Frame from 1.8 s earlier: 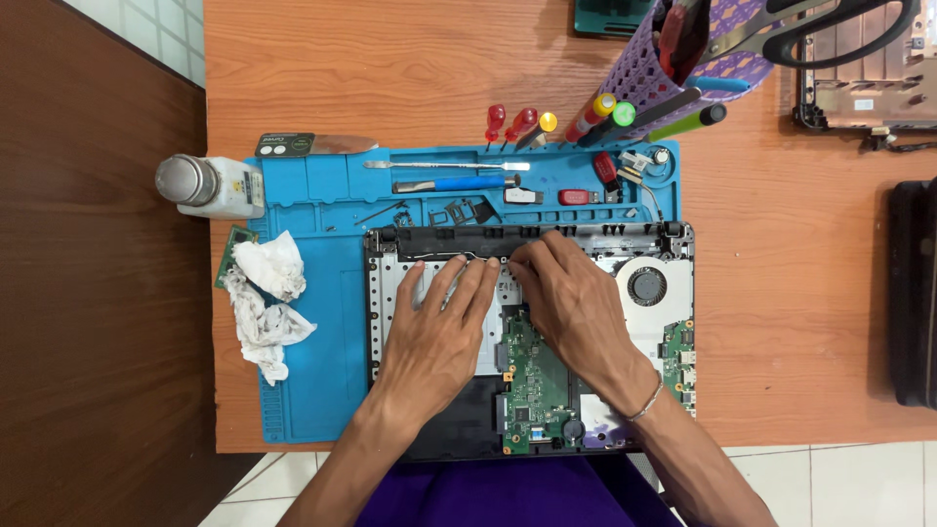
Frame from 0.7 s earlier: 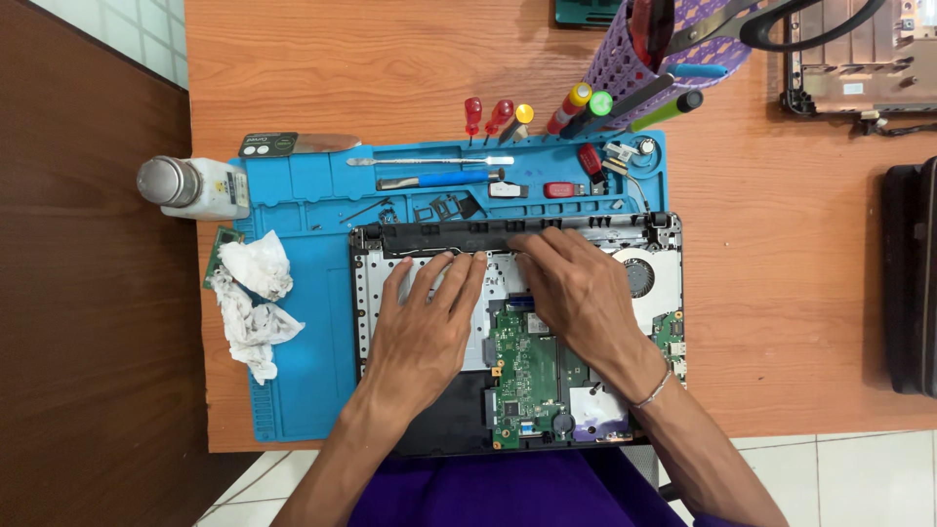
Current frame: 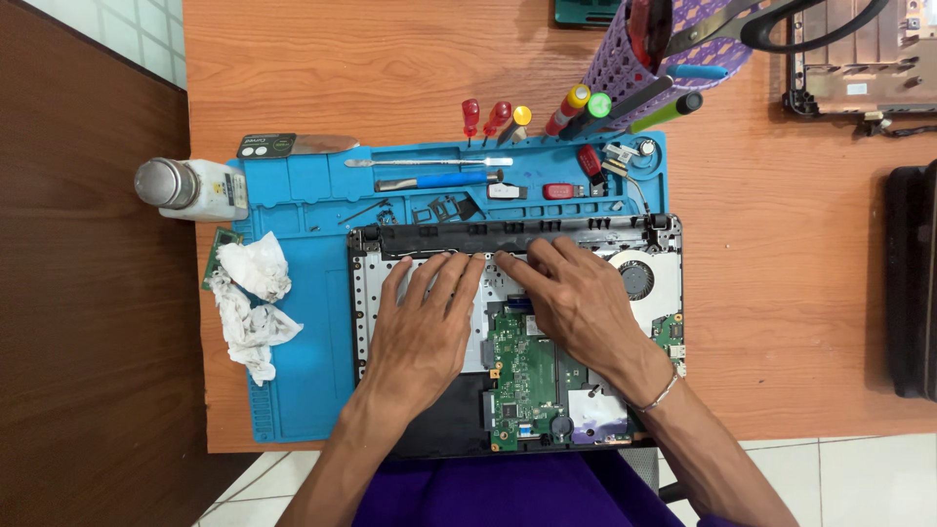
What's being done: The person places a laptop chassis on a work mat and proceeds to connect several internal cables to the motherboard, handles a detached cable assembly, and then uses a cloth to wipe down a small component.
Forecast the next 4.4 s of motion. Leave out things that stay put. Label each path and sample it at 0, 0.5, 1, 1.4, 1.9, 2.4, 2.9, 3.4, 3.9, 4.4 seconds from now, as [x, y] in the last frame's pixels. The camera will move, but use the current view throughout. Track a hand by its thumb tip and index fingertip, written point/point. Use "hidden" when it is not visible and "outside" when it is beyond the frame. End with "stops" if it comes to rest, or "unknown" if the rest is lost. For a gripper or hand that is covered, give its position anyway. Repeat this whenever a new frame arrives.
left hand: [465, 313]/[475, 257] [446, 321]/[455, 267] [473, 316]/[482, 263] [483, 314]/[494, 259] [486, 312]/[503, 258] [523, 314]/[526, 259] [535, 314]/[532, 263] [517, 314]/[521, 268] [447, 324]/[453, 286] [482, 325]/[477, 322]
right hand: [541, 288]/[503, 254] [548, 298]/[503, 253] [562, 291]/[534, 264] [566, 287]/[541, 259] [569, 285]/[552, 259] [577, 274]/[572, 256] [600, 268]/[598, 249] [579, 263]/[580, 240] [591, 254]/[591, 238] [664, 273]/[667, 242]

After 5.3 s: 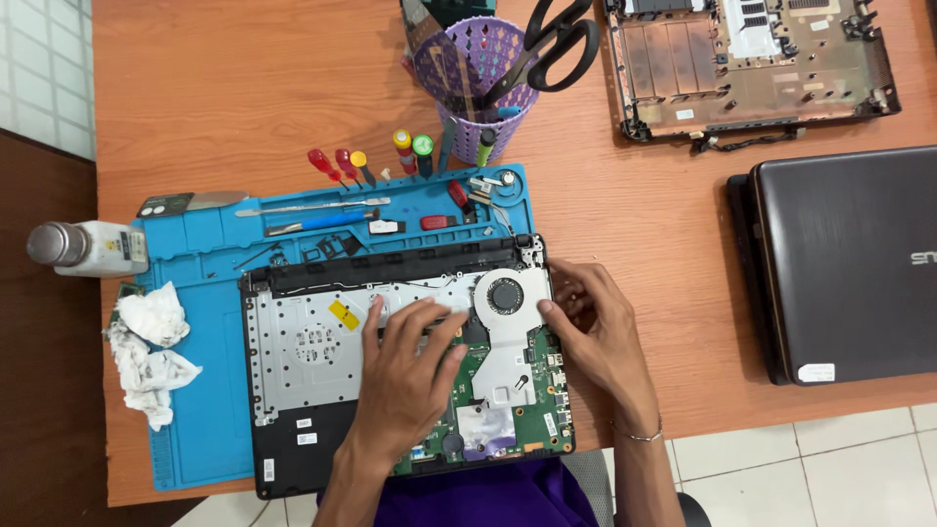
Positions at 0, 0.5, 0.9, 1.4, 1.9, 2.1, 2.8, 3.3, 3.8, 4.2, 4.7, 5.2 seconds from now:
display cable with metal connector: hidden hidden hidden [498, 239] [503, 244] [504, 243] [513, 244] [507, 245] [508, 250] [486, 259] stops
left hand: [462, 351]/[459, 323] [416, 324]/[418, 304] [468, 278]/[468, 223] [486, 248]/[488, 237] [481, 261]/[495, 249] [484, 261]/[499, 248] [500, 266]/[514, 252] [488, 276]/[509, 258] [493, 270]/[504, 263] [466, 255]/[471, 247] [474, 262]/[470, 254] [468, 265]/[462, 259]
right hand: [540, 304]/[548, 260] [513, 259]/[513, 230] [524, 270]/[514, 234] [526, 269]/[519, 224] [526, 272]/[521, 229] [527, 270]/[520, 229] [527, 270]/[522, 231] [527, 270]/[520, 233] [527, 270]/[521, 249] [537, 276]/[517, 263] [531, 282]/[511, 267] [534, 287]/[513, 268]

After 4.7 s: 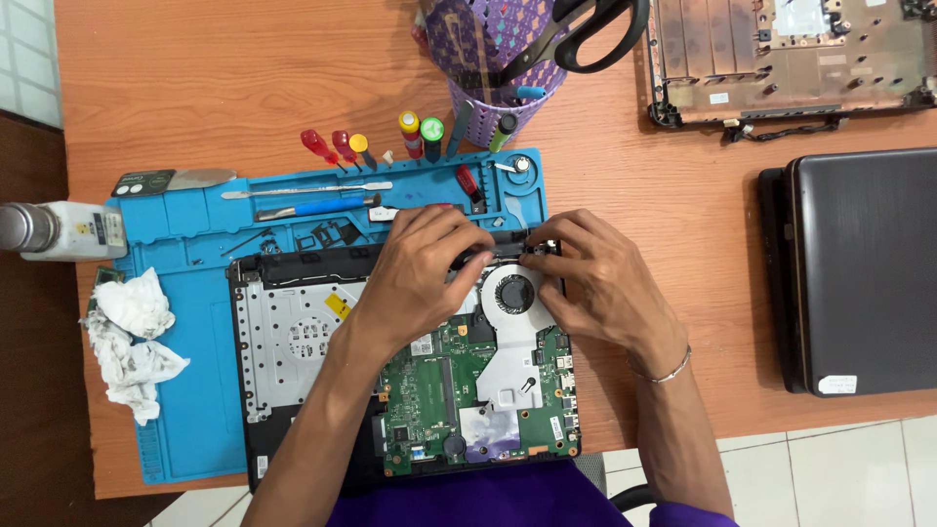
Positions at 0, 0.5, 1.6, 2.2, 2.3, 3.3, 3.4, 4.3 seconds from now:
left hand: [485, 259]/[481, 250] [477, 261]/[471, 254] [470, 253]/[463, 253] [428, 256]/[427, 250] [412, 268]/[413, 261] [232, 350]/[223, 329] [238, 349]/[228, 329] [244, 344]/[231, 326]
right hand: [545, 281]/[524, 264] [548, 286]/[526, 265] [542, 290]/[518, 267] [535, 275]/[520, 259] [526, 271]/[507, 249] [548, 227]/[552, 220] [549, 225]/[552, 215] [555, 243]/[555, 229]

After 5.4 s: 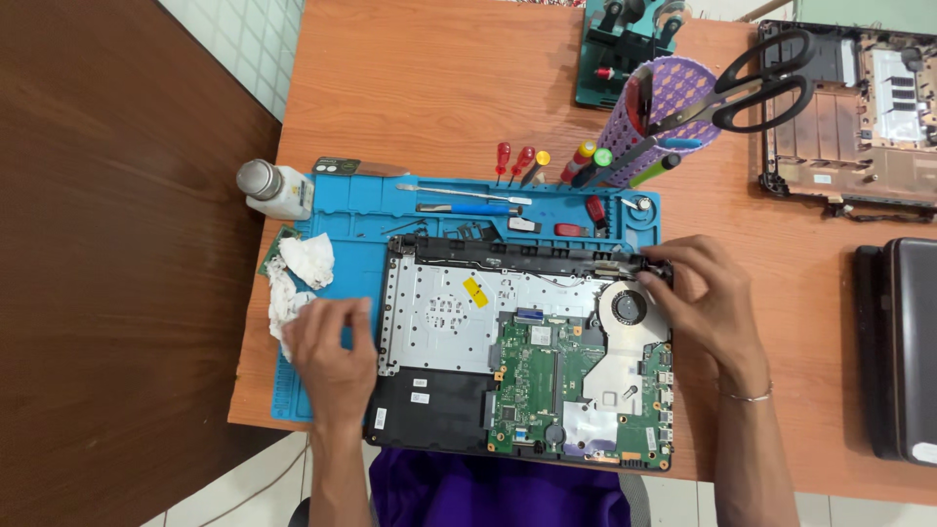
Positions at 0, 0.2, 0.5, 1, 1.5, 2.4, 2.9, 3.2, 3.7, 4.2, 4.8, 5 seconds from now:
black cable assembly with white connector: [881, 218] [881, 218] [881, 218] [881, 218] [881, 218] [881, 218] [881, 218] [881, 226] [849, 250] [736, 282] [664, 307] [656, 306]
stained crumpled white cloth: [287, 307] [298, 310] [299, 315] [312, 308] [305, 295] [315, 320] stops
display cable with metal connector: [608, 269] [604, 270] [603, 269] [610, 269] [613, 276] [662, 311] stops
left hand: [365, 303]/[361, 300] [323, 320]/[298, 288] [318, 329]/[290, 303] [312, 317]/[302, 299] [365, 304]/[357, 273] [515, 317]/[508, 316] [687, 319]/[686, 311] [739, 288]/[735, 283] [733, 289]/[728, 286] [710, 289]/[705, 278] [700, 311]/[685, 302] [682, 306]/[669, 301]
right hand: [643, 277]/[647, 250] [633, 283]/[625, 257] [632, 281]/[622, 266] [627, 279]/[630, 265] [641, 273]/[647, 260] [732, 309]/[732, 325] [820, 300]/[822, 290] [858, 242]/[895, 208] [824, 244]/[839, 240] [781, 285]/[780, 282] [700, 330]/[697, 314] [702, 330]/[693, 313]

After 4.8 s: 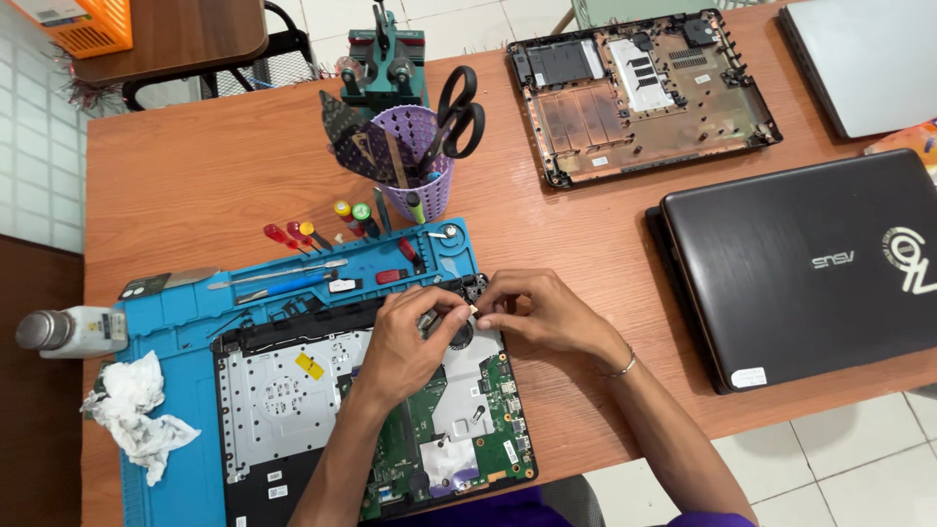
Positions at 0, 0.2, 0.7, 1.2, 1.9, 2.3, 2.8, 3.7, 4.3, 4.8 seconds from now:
black cable assembly with white connector: [479, 312] [471, 314] [445, 318] [421, 332] [449, 341] [533, 318] [552, 318] [566, 306] stops
display cable with metal connector: [410, 327] [410, 327] [410, 327] [410, 327] [410, 327] [413, 323] [417, 319] [401, 287] stops
left hand: [466, 312]/[459, 307] [449, 313]/[443, 311] [388, 323]/[390, 324] [337, 344]/[342, 346] [365, 351]/[364, 352] [453, 301]/[452, 301] [411, 329]/[404, 307] [393, 285]/[397, 278] [391, 283]/[397, 276] [404, 303]/[404, 290]
right hand: [482, 327]/[480, 313] [487, 326]/[480, 313] [484, 329]/[476, 322] [477, 325]/[461, 315] [508, 333]/[498, 317] [582, 312]/[579, 298] [595, 299]/[585, 288] [438, 300]/[435, 286] [439, 296]/[438, 288] [444, 292]/[437, 282]

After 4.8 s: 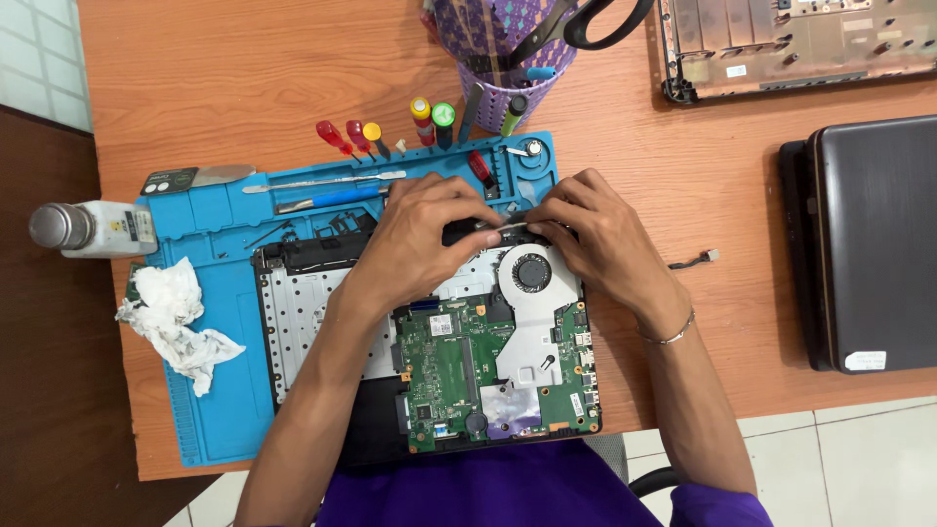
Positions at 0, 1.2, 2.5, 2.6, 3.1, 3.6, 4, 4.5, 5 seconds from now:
display cable with metal connector: [507, 228] [496, 241] [488, 237] [487, 238] [484, 243] [486, 249] [503, 258] [505, 265] [496, 262]
left hand: [497, 244]/[496, 227] [479, 243]/[472, 248] [438, 275]/[434, 257] [436, 275]/[432, 259] [463, 252]/[454, 235] [461, 248]/[455, 241] [407, 293]/[407, 281] [418, 312]/[415, 302] [412, 306]/[411, 304]
right hand: [540, 233]/[535, 221] [553, 226]/[539, 216] [537, 239]/[536, 228] [537, 240]/[534, 229] [528, 242]/[526, 231] [526, 244]/[527, 232] [526, 249]/[530, 237] [528, 254]/[531, 242] [514, 261]/[517, 251]

